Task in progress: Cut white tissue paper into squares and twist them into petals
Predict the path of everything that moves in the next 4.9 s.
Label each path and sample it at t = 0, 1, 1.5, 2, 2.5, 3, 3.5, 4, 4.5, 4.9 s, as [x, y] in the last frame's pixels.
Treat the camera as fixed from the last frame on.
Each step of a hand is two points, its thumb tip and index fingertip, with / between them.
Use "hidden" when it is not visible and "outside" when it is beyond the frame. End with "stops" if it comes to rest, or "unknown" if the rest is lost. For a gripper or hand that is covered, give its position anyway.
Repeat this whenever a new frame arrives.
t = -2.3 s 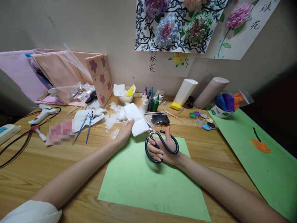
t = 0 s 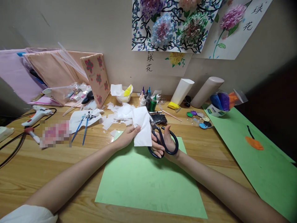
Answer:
black-handled scissors: [158, 133] [161, 130] [150, 143] [146, 148] stops
white tissue paper sheet: [142, 127] [141, 126] [123, 107] [132, 112] [130, 112] [134, 118] [129, 122] [133, 126] [133, 126] [135, 129]
left hand: [142, 127]/[143, 133] [140, 126]/[142, 130] [122, 109]/[120, 119] [130, 114]/[127, 124] [128, 114]/[126, 124] [132, 118]/[130, 128] [127, 115]/[126, 122] [131, 118]/[131, 124] [131, 118]/[132, 123] [134, 120]/[135, 125]
right hand: [169, 123]/[155, 140] [168, 123]/[156, 136] [158, 140]/[142, 151] [156, 138]/[141, 156] [151, 145]/[141, 157] [153, 141]/[141, 155] [148, 146]/[142, 158] [153, 139]/[141, 158] [150, 141]/[141, 157] [152, 140]/[142, 156]

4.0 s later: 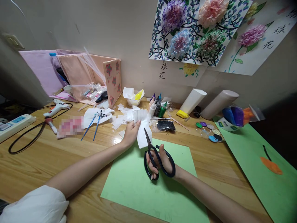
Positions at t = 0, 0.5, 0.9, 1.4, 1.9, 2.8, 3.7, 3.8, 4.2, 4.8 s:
white tissue paper sheet: [142, 129] [143, 129] [145, 132] [146, 134] [145, 134] [145, 136] [147, 140] [147, 141] [146, 141] [148, 145]
left hand: [142, 121]/[141, 126] [142, 120]/[141, 126] [145, 123]/[145, 128] [148, 125]/[146, 132] [146, 124]/[144, 131] [144, 123]/[143, 130] [148, 127]/[145, 136] [149, 128]/[146, 137] [146, 126]/[144, 135] [146, 127]/[141, 135]
right hand: [161, 143]/[147, 161] [159, 145]/[147, 160] [160, 145]/[148, 159] [163, 142]/[148, 158] [156, 147]/[148, 159] [162, 143]/[149, 160] [162, 144]/[142, 157] [161, 143]/[142, 156] [157, 145]/[149, 158] [157, 144]/[151, 163]

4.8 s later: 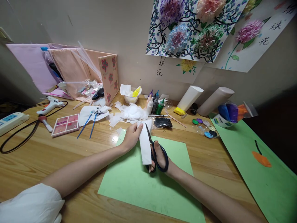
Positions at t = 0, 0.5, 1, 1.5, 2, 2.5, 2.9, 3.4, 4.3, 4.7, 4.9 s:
black-handled scissors: [154, 149] [154, 146] [159, 144] [167, 138] [160, 143] [158, 144] [157, 145] [156, 145] [158, 141] [160, 140] [157, 142]
white tissue paper sheet: [145, 142] [145, 145] [145, 143] [146, 132] [137, 121] [137, 128] [137, 128] [137, 130] [141, 144] [142, 124] [139, 120]
left hand: [143, 124]/[138, 132] [145, 126]/[141, 134] [149, 129]/[143, 136] [149, 133]/[145, 140] [141, 119]/[137, 126] [144, 126]/[140, 132] [143, 125]/[139, 132] [144, 128]/[136, 132] [151, 140]/[141, 144] [142, 122]/[135, 128] [139, 117]/[134, 123]
right hand: [154, 141]/[148, 159] [159, 139]/[146, 156] [164, 137]/[152, 147] [162, 133]/[159, 139] [171, 130]/[157, 153] [167, 133]/[155, 153] [163, 138]/[153, 152] [161, 138]/[152, 152] [149, 143]/[156, 154] [164, 132]/[152, 144] [167, 131]/[150, 151]

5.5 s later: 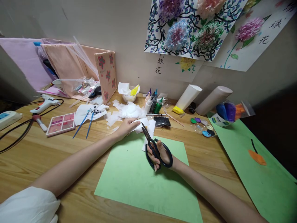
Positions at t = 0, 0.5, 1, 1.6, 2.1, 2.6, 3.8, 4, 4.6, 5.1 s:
black-handled scissors: [153, 146] [153, 145] [153, 144] [159, 139] [153, 143] [152, 143] [151, 144] [151, 144] [151, 144] [167, 135]
white tissue paper sheet: [139, 126] [140, 127] [139, 129] [143, 140] [136, 117] [140, 125] [141, 125] [141, 126] [140, 127] hidden
left hand: [141, 122]/[136, 128] [143, 124]/[138, 130] [144, 126]/[137, 132] [150, 135]/[144, 142] [136, 116]/[131, 124] [140, 121]/[137, 133] [140, 122]/[138, 133] [142, 123]/[139, 134] [138, 122]/[134, 132] [151, 147]/[149, 138]
right hand: [158, 139]/[149, 152] [161, 137]/[148, 153] [161, 139]/[148, 153] [150, 139]/[151, 142] [160, 133]/[148, 152] [160, 134]/[146, 153] [161, 137]/[146, 151] [161, 136]/[146, 151] [160, 138]/[148, 151] [175, 127]/[162, 138]

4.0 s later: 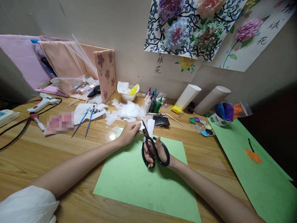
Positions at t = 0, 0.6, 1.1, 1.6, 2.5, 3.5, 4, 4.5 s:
black-handled scissors: [150, 143] [150, 143] [166, 134] [170, 132] [172, 132] [156, 142] stops
white tissue paper strip: [149, 132] [149, 132] [148, 133] [152, 131] [145, 130] [136, 118] [136, 120] [137, 125]
left hand: [141, 122]/[138, 133] [138, 121]/[133, 132] [150, 146]/[148, 137] [152, 155]/[150, 147] [136, 118]/[141, 121] [137, 115]/[131, 122] [137, 116]/[133, 124] [141, 119]/[135, 126]
right hand: [160, 135]/[145, 151] [159, 137]/[147, 151] [174, 126]/[161, 137] [172, 126]/[164, 134] [154, 133]/[163, 133] [160, 131]/[151, 152] [164, 129]/[150, 153] [165, 129]/[151, 153]

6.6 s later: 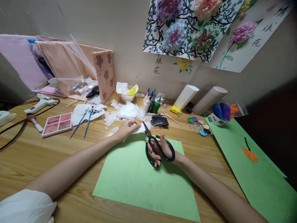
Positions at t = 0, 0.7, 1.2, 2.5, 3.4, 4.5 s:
black-handled scissors: [154, 142] [157, 140] [154, 139] [152, 143] [161, 136] [150, 146]
white tissue paper strip: [138, 128] [143, 140] [138, 118] [142, 128] [146, 131] [140, 125]
left hand: [142, 124]/[139, 129] [148, 136]/[143, 141] [136, 116]/[132, 122] [142, 125]/[137, 129] [145, 130]/[139, 133] [141, 123]/[135, 131]
right hand: [162, 132]/[150, 151] [149, 140]/[150, 145] [160, 130]/[147, 148] [162, 134]/[147, 152] [154, 133]/[153, 139] [155, 140]/[145, 153]

